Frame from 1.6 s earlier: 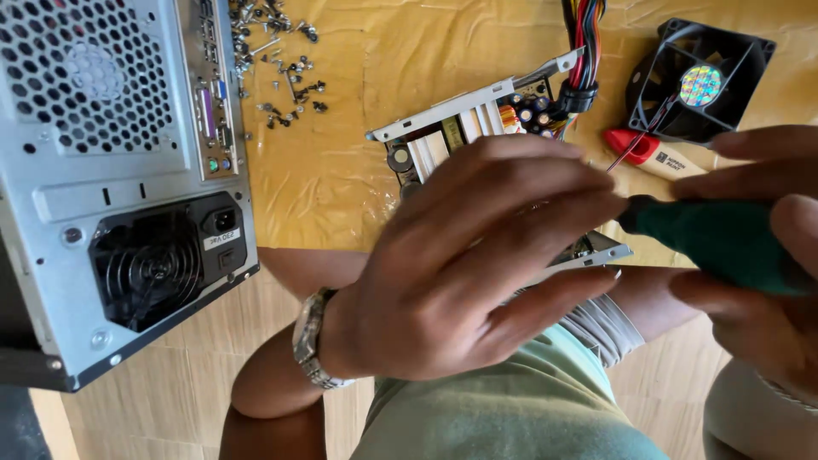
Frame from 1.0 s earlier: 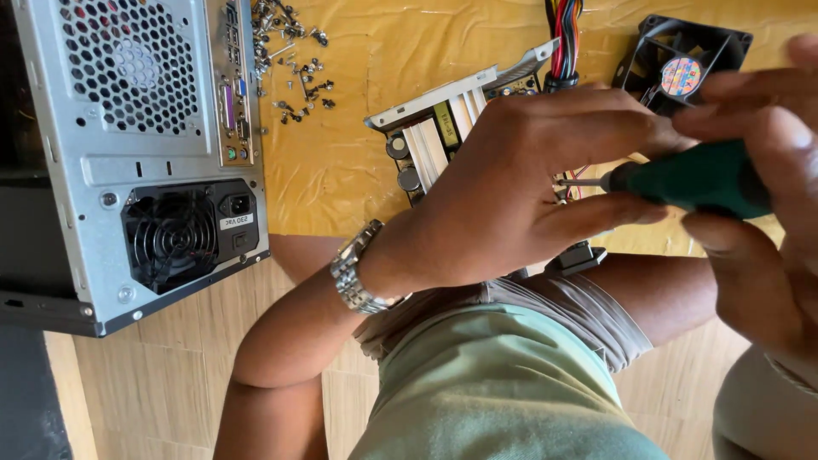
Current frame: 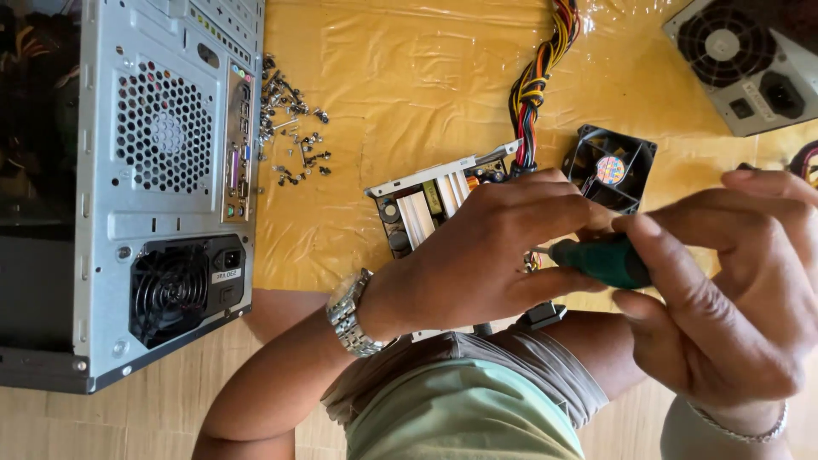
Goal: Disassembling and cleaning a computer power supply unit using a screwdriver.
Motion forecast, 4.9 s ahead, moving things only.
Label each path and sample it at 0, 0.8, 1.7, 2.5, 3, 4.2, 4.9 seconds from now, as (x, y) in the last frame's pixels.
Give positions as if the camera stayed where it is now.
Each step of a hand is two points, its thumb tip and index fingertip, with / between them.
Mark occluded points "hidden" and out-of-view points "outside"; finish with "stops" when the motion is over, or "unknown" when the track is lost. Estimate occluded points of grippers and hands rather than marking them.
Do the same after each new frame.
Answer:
green-handled screwdriver: (575, 256) (607, 265) (599, 246) (582, 248) (612, 235) (583, 276) (576, 261)
open power supply unit with cable bundle: (454, 230) (454, 230) (454, 230) (454, 230) (454, 230) (446, 248) (434, 237)
left hand: (604, 282)/(623, 234) (600, 291)/(621, 249) (596, 282)/(622, 227) (604, 273)/(601, 236) (598, 261)/(593, 237) (436, 300)/(356, 210) (432, 289)/(352, 200)
right hand: (629, 309)/(635, 220) (591, 294)/(639, 242) (583, 279)/(638, 222) unknown

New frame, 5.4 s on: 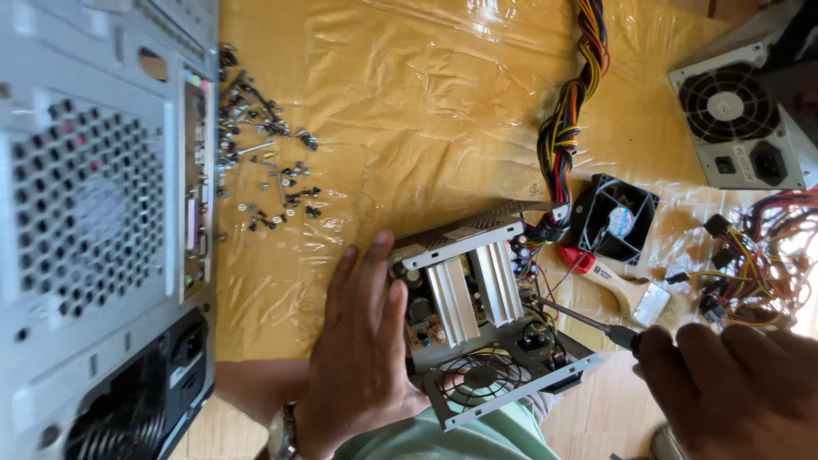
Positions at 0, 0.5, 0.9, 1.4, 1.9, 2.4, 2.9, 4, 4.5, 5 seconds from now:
green-handled screwdriver: (631, 340) (633, 323) (635, 310) (619, 300) (613, 294) (641, 312) (591, 448) outside outside (556, 407)
open power supply unit with cable bundle: (486, 313) (511, 266) (496, 256) stops
small dark screw: hidden hidden hidden (317, 234) (322, 236) (317, 240) outside (448, 452) (453, 401) (433, 388)
left hand: (472, 366)/(400, 287) (489, 370)/(409, 273) (332, 316)/(343, 302) (318, 240)/(308, 219) (320, 242)/(306, 233) (308, 255)/(309, 247) outside/(419, 456) outside outside/(419, 420) (435, 380)/(421, 352)

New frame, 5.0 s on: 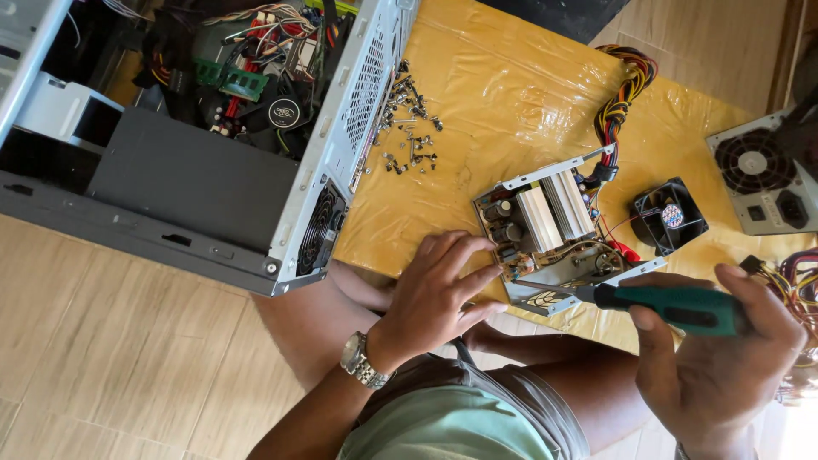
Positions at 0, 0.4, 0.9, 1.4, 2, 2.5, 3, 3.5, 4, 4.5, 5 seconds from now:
green-handled screwdriver: (607, 296) (595, 287) (578, 305) (586, 283) (592, 283) (595, 279) (596, 271) (597, 274) (597, 284) (609, 273) (618, 272)
left hand: (503, 304)/(501, 266) (501, 303)/(500, 266) (507, 304)/(503, 268) (515, 284)/(524, 264) (582, 305)/(593, 271) (583, 305)/(603, 260) (593, 296)/(600, 260) (594, 298)/(608, 256) (596, 304)/(611, 267) (602, 325)/(614, 225) (543, 325)/(555, 173)
right hand: (644, 311)/(730, 283) (623, 301)/(700, 265) (595, 330)/(645, 301) (602, 297)/(665, 250) (590, 311)/(639, 263) (610, 303)/(640, 239) (612, 291)/(635, 236) (594, 296)/(637, 242) (614, 313)/(632, 245) (616, 283)/(630, 248) (621, 275)/(641, 248)

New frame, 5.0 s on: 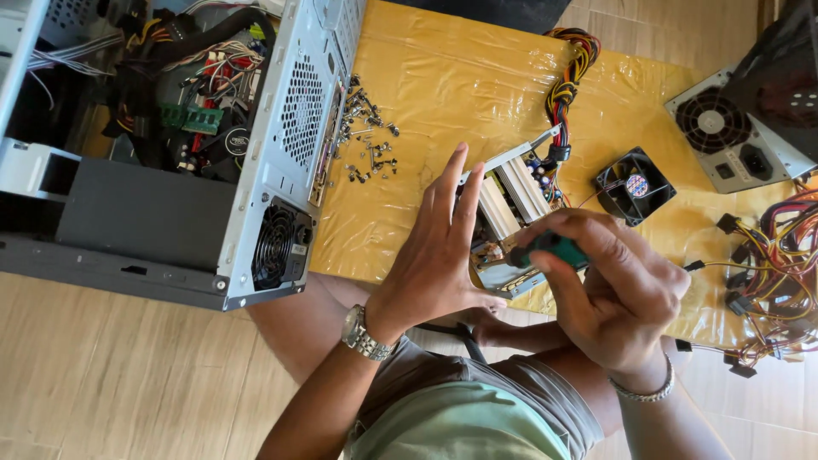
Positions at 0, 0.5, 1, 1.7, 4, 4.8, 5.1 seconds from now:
green-handled screwdriver: (530, 253) (795, 352) (641, 303) (711, 285) hidden (639, 334) (644, 342)
small black cooling fan: (634, 187) (634, 187) (634, 187) (669, 228) (624, 215) stops
left hand: (509, 313)/(480, 168) (493, 303)/(489, 176) (623, 299)/(607, 259) (560, 310)/(570, 272) (380, 183)/(378, 175) (371, 175)/(382, 163) (375, 170)/(380, 168)
right hand: (533, 255)/(548, 227) outside (622, 280)/(637, 250) (653, 262)/(721, 224) unknown

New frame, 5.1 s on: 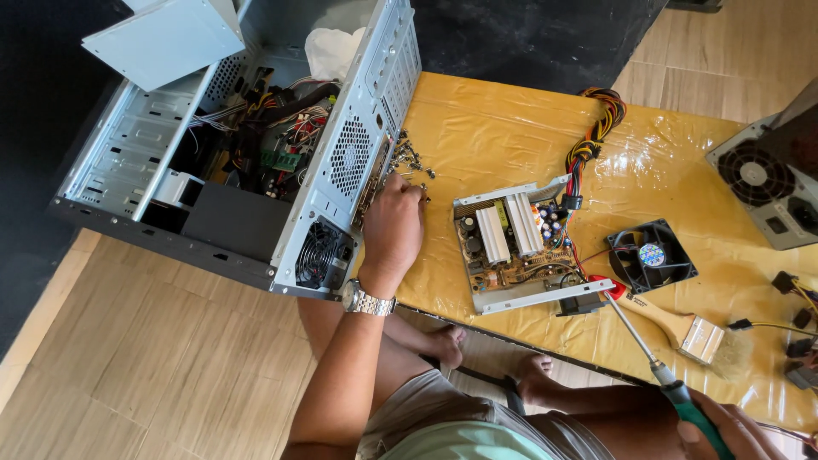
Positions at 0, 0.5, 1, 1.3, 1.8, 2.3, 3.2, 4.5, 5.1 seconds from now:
green-handled screwdriver: (674, 390) (692, 405) (606, 419) (623, 432) (635, 441) (659, 434) (645, 393) (636, 393) (626, 392)
small metal screw: (424, 190) (426, 203) (516, 334) (529, 346) (553, 367) (595, 326) (594, 295) (590, 291) (587, 292)
left hand: (414, 199)/(419, 198) (423, 209)/(425, 211) (506, 335)/(513, 333) (533, 347)/(538, 345) (563, 375)/(571, 364) (631, 334)/(631, 283) (598, 294)/(604, 277) (594, 283)/(598, 279) (592, 287)/(599, 280)
right hand: (678, 424)/(680, 392) (698, 440)/(696, 405) (607, 439)/(615, 398) (623, 449)/(634, 407) outside/(642, 421) (668, 457)/(663, 425) (648, 416)/(655, 390) (631, 412)/(645, 394) (635, 406)/(629, 388)

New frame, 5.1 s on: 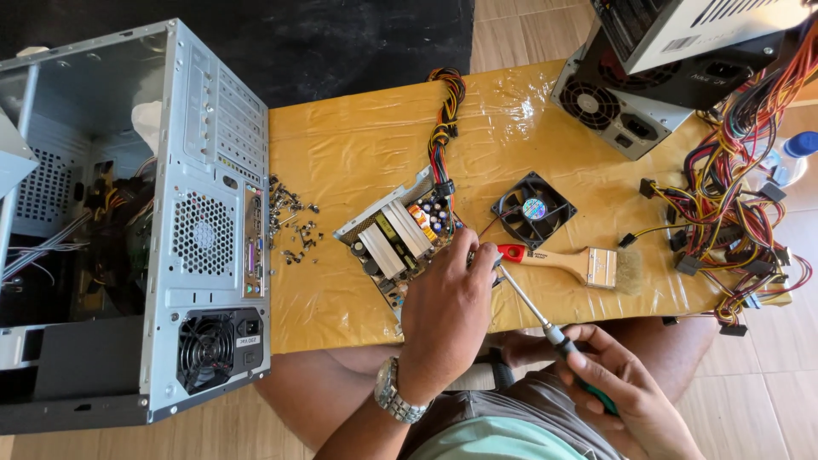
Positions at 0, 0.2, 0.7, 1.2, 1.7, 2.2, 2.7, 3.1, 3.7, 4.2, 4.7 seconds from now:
green-handled screwdriver: (562, 345) (565, 340) (559, 343) (558, 341) (565, 335) (562, 337) (567, 331) (561, 337) (572, 331) (561, 336) (620, 317)
open power supply unit with cable bundle: (412, 245) (411, 245) (408, 245) (409, 243) (411, 242) (412, 243) (412, 243) (411, 242) (413, 243) (412, 245) (398, 261)
left hand: (489, 268)/(489, 260) (490, 268)/(490, 259) (489, 272)/(491, 257) (489, 269)/(489, 255) (491, 271)/(493, 253) (491, 269)/(490, 252) (491, 269)/(490, 252) (490, 268)/(489, 252) (492, 269)/(490, 253) (492, 269)/(491, 255) (450, 292)/(430, 260)
right hand: (573, 356)/(564, 339) (579, 348)/(566, 336) (566, 356)/(565, 339) (575, 343)/(557, 354) (564, 352)/(567, 341) (563, 346)/(563, 325) (568, 343)/(571, 321) (566, 346)/(565, 332) (570, 348)/(586, 338) (571, 346)/(572, 330) (615, 320)/(624, 308)

